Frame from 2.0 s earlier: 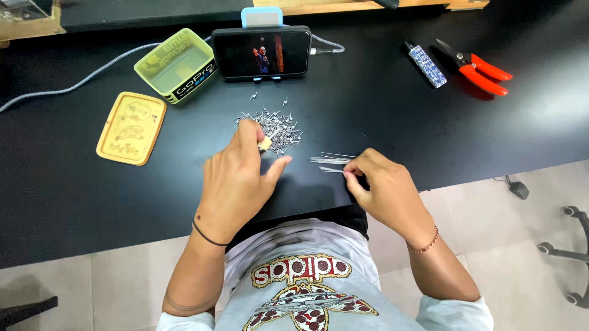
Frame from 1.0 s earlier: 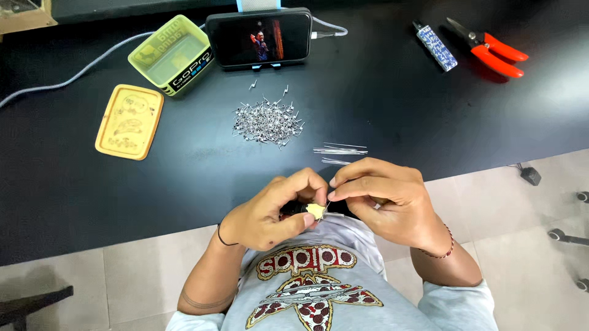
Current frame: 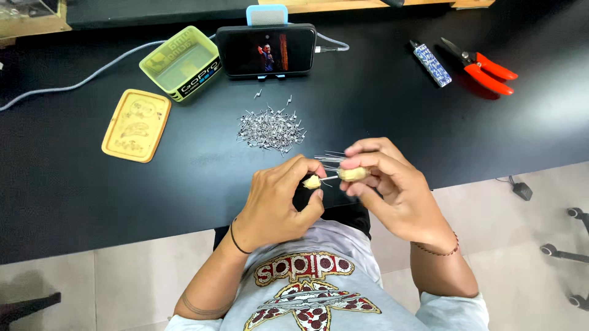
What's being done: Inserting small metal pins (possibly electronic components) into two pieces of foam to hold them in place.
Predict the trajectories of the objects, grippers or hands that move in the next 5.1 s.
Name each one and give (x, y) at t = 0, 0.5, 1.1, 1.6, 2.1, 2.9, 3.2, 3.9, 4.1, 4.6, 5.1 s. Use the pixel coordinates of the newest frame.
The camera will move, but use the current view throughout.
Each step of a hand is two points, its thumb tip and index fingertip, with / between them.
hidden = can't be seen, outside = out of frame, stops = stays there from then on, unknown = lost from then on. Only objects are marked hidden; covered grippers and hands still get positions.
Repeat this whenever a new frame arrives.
black-handled mandrel tool with yellow tip: (312, 182) (312, 181) (320, 188) (320, 183) (322, 181) (312, 175) (271, 140) (312, 201) (322, 212) (321, 208) (308, 181)
yellow tape-wrapped winding tool: (352, 173) (346, 173) (342, 185) (341, 180) (341, 177) (343, 166) (354, 174) (383, 195) (381, 209) (381, 202) (361, 190)
thin metal wire pin: (327, 184) (327, 183) (327, 166) (326, 176) (328, 177) (321, 170) hidden hidden hidden hidden hidden
thin metal wire pin: hidden hidden hidden hidden hidden hidden (339, 169) (334, 188) (334, 207) (332, 205) (326, 185)
left hand: (323, 193)/(324, 177) (320, 189)/(322, 177) (321, 196)/(331, 173) (318, 188)/(333, 172) (318, 186)/(336, 171) (316, 189)/(309, 166) (287, 167)/(263, 130) (313, 209)/(318, 193) (323, 215)/(327, 207) (323, 210)/(329, 201) (315, 188)/(321, 175)
right hand: (353, 185)/(344, 166) (349, 184)/(350, 159) (350, 165)/(358, 197) (347, 156)/(350, 191) (349, 154)/(349, 188) (351, 170)/(348, 155) (350, 173)/(347, 166) (350, 189)/(342, 186) (346, 194)/(335, 202) (349, 192)/(337, 198) (358, 192)/(346, 182)

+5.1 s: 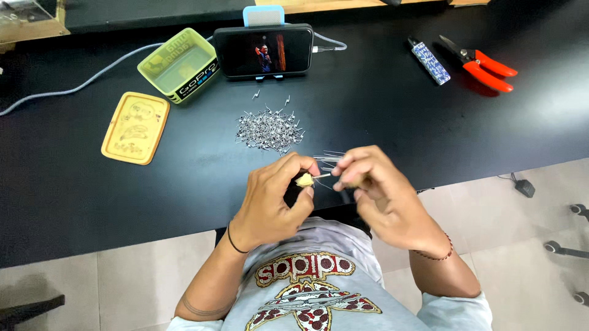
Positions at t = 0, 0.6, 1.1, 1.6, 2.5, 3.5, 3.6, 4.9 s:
black-handled mandrel tool with yellow tip: (305, 180) (313, 180) (323, 187) (322, 186) (315, 178) (285, 148) (288, 164) (307, 182)
yellow tape-wrapped winding tool: (358, 189) (336, 175) (344, 185) (341, 182) (337, 174) (373, 178) (377, 179) (362, 193)
thin metal wire pin: (323, 185) (327, 184) (329, 167) (327, 181) (323, 173) hidden hidden hidden
thin metal wire pin: hidden hidden hidden hidden hidden (335, 168) (337, 167) (327, 187)
left hand: (312, 188)/(318, 174) (324, 187)/(323, 177) (319, 194)/(335, 175) (318, 190)/(334, 175) (317, 179)/(312, 174) (288, 157)/(281, 142) (293, 172)/(285, 154) (314, 185)/(322, 175)
right hand: (355, 191)/(343, 181) (343, 180)/(340, 164) (352, 162)/(357, 197) (346, 158)/(346, 192) (344, 155)/(346, 187) (352, 171)/(351, 172) (355, 173)/(351, 171) (345, 199)/(326, 185)

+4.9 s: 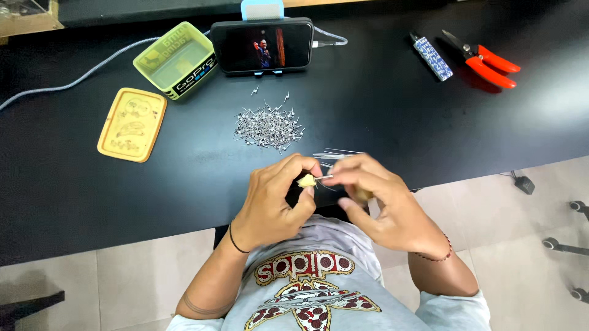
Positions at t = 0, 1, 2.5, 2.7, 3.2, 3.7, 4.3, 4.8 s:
black-handled mandrel tool with yellow tip: (306, 181) (313, 181) (316, 177) (317, 176) (314, 176) (318, 180) (267, 138) (299, 181)
yellow tape-wrapped winding tool: (362, 192) (335, 177) (337, 173) (338, 173) (339, 171) (341, 176) (363, 181) (383, 185)
thin metal wire pin: (327, 187) (329, 189) (322, 180) (326, 170) (323, 169) (327, 174) hidden hidden
left hand: (313, 185)/(321, 174) (322, 189)/(324, 178) (313, 183)/(324, 172) (317, 178)/(317, 173) (312, 189)/(311, 171) (315, 187)/(313, 179) (291, 161)/(263, 129) (308, 192)/(307, 169)
right hand: (344, 198)/(326, 184) (343, 179)/(337, 173) (337, 186)/(340, 166) (345, 158)/(351, 182) (343, 177)/(340, 162) (348, 160)/(348, 189) (352, 173)/(349, 166) (354, 182)/(348, 171)

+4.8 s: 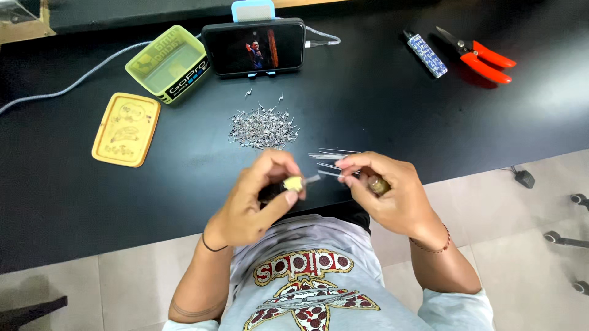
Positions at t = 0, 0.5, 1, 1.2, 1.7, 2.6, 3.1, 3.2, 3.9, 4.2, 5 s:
black-handled mandrel tool with yellow tip: (293, 184) (313, 216) (301, 185) (298, 184) (301, 178) (299, 172) (303, 169) (298, 166) (282, 155) (249, 135) (313, 212)
yellow tape-wrapped winding tool: (377, 186) (363, 181) (347, 176) (340, 174) (323, 173) (321, 165) (323, 163) (317, 159) (334, 149) (345, 162) (375, 202)
thin metal wire pin: (329, 174) (325, 209) (316, 190) (316, 187) (316, 184) (309, 165) hidden hidden hidden hidden hidden
thin metal wire pin: hidden hidden hidden hidden hidden hidden hidden hidden hidden (332, 167) (325, 206)
left hand: (301, 195)/(300, 172) (315, 220)/(320, 212) (307, 189)/(315, 178) (309, 194)/(311, 178) (311, 186)/(313, 175) (303, 176)/(303, 167) (299, 178)/(318, 158) (293, 173)/(313, 153) (291, 170)/(275, 143) (272, 160)/(242, 129) (318, 219)/(320, 208)
right hand: (349, 183)/(342, 172) (341, 193)/(329, 204) (331, 199)/(319, 196) (353, 180)/(342, 173) (334, 179)/(331, 167) (325, 144)/(330, 174) (325, 135)/(328, 174) (322, 155)/(317, 143) (341, 156)/(331, 141) (347, 174)/(346, 170) (342, 190)/(330, 199)

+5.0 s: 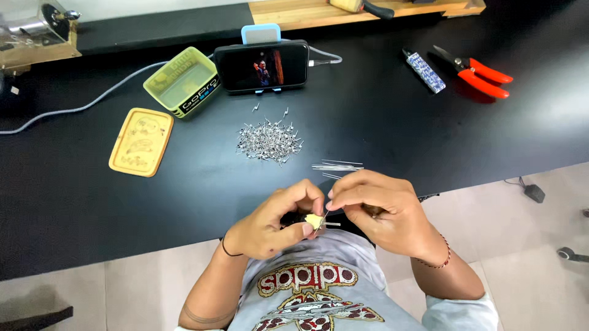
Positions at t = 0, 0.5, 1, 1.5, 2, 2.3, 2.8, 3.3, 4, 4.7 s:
black-handled mandrel tool with yellow tip: (314, 221) (307, 206) (299, 194) (307, 192) (317, 199) (306, 192) (307, 191) (307, 186) (253, 154) (265, 169)
yellow tape-wrapped winding tool: (374, 211) (372, 208) (348, 182) (329, 188) (337, 193) (329, 187) (327, 186) (327, 182) hidden hidden
thin metal wire pin: (326, 214) (321, 207) (319, 196) (319, 195) (321, 178) (317, 201) (316, 187) (314, 179) hidden hidden
left hand: (319, 227)/(320, 216) (311, 214)/(319, 201) (311, 202)/(313, 188) (318, 200)/(318, 191) (315, 205)/(331, 187) (309, 201)/(312, 184) (308, 197)/(315, 181) (307, 192)/(310, 177) (275, 175)/(246, 142) (283, 181)/(261, 161)
right hand: (342, 200)/(330, 208) (339, 198)/(326, 207) (350, 193)/(349, 182) (337, 193)/(330, 184) (342, 169)/(349, 207) (337, 191)/(336, 181) (334, 180)/(335, 189) (335, 169)/(342, 190) (348, 188)/(347, 182) (351, 185)/(353, 187)

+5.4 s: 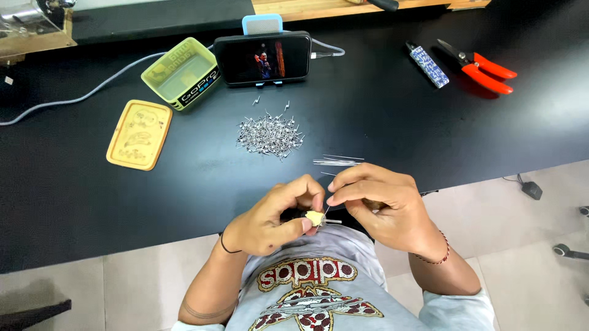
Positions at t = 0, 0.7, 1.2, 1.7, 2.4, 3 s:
black-handled mandrel tool with yellow tip: (315, 218) (299, 188) (307, 185) (317, 192) (313, 188) (309, 184)
yellow tape-wrapped winding tool: hidden (344, 177) (334, 178) (337, 187) (331, 182) (332, 179)
thin metal wire pin: (327, 210) (319, 190) (321, 186) (323, 168) (319, 193) (319, 187)
left hand: (315, 223)/(319, 214) (314, 194)/(314, 182) (318, 192)/(318, 184) (319, 203)/(324, 180) (311, 192)/(325, 179) (311, 188)/(315, 178)
right hand: (344, 191)/(332, 204) (352, 185)/(343, 180) (339, 189)/(340, 169) (342, 168)/(351, 195) (332, 186)/(333, 172) (336, 185)/(339, 173)

